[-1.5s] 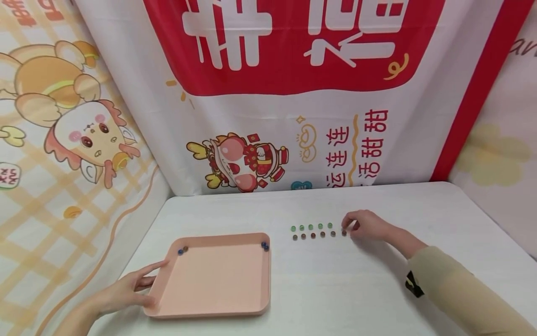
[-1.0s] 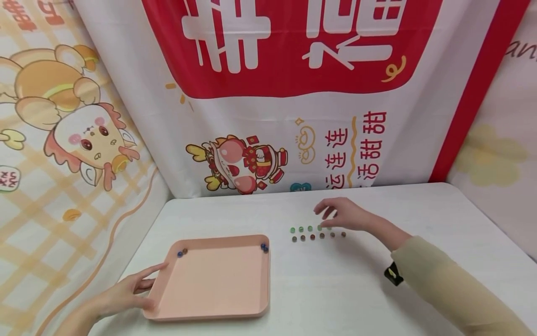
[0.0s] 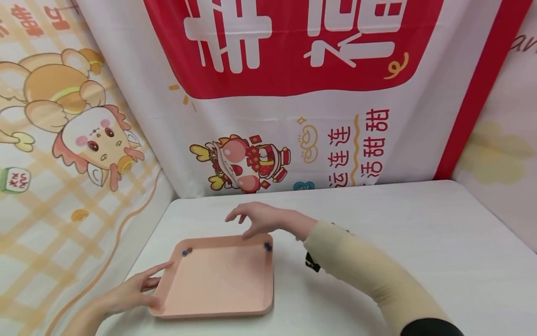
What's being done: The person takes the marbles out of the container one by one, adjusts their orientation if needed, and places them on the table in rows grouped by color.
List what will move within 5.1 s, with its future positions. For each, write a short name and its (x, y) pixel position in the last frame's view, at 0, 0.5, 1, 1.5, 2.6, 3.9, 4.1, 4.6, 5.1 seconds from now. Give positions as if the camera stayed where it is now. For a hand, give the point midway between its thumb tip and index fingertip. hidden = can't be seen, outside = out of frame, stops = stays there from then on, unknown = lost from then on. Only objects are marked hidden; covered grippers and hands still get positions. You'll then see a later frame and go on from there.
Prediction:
brown glass marble: (190, 250) (190, 250) (190, 250) (190, 250) (190, 252) (203, 254) (204, 251) (219, 235) (243, 220)
right hand: (230, 231) (209, 236) (198, 244) (192, 252) (186, 257) (199, 254) (202, 250) (215, 235) (238, 222)

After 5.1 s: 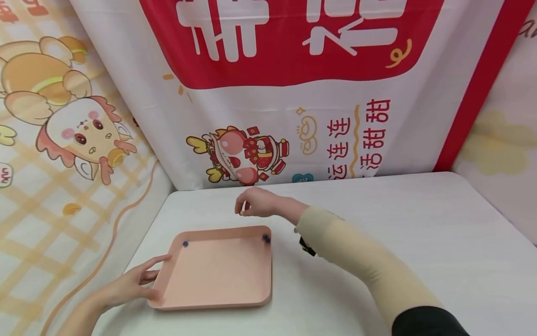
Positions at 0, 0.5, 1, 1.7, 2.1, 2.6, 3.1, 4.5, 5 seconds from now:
brown glass marble: (241, 214) (268, 215) (298, 222) (347, 227) (362, 224) (361, 224) (355, 225) stops
right hand: (235, 215) (261, 217) (292, 224) (342, 227) (358, 225) (357, 222) (351, 225) (334, 210) (304, 213)

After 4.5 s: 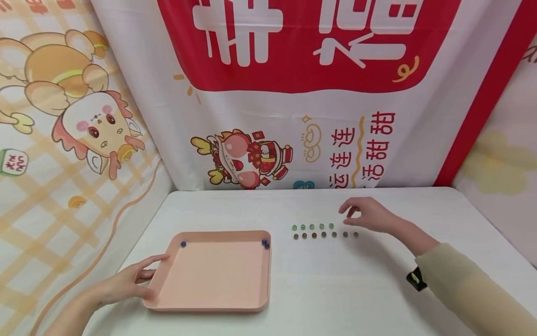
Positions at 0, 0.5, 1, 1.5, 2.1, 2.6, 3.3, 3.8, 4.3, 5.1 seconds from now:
blue glass marble: (267, 245) (267, 245) (267, 245) hidden hidden hidden (264, 250) (271, 234) (297, 235) (305, 248)
right hand: (336, 218) (307, 219) (274, 228) (257, 242) (254, 249) (256, 250) (253, 251) (265, 235) (290, 234) (300, 248)

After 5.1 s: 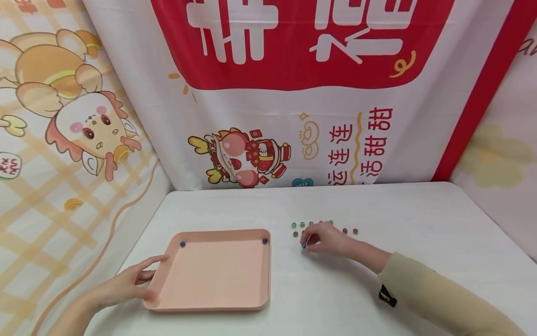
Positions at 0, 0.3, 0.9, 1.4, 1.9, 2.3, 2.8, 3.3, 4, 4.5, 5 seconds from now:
right hand: (299, 246) (294, 246) (293, 248) (291, 246) (274, 233) (258, 239) (253, 242) (253, 244) (254, 246) stops

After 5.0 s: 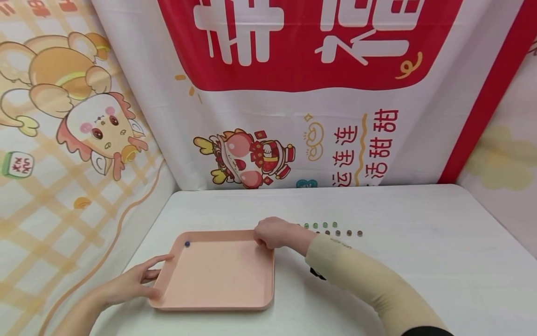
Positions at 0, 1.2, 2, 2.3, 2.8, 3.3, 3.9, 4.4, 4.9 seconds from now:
blue glass marble: (263, 244) (274, 236) (311, 239) (309, 242) (310, 247) stops
right hand: (260, 248) (267, 239) (305, 240) (303, 243) (302, 247) (303, 248) (289, 222) (254, 222) (222, 229)

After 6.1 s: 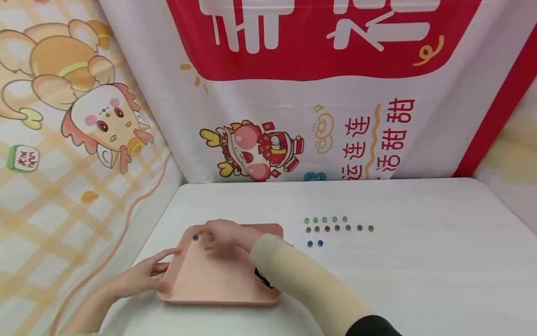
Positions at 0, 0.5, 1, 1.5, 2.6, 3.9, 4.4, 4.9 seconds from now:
blue glass marble: (196, 237) (195, 240) (199, 243) (206, 247) (217, 242) (251, 238) (281, 235) (313, 234)
right hand: (197, 240) (191, 248) (196, 243) (201, 249) (213, 243) (244, 240) (273, 236) (304, 235)

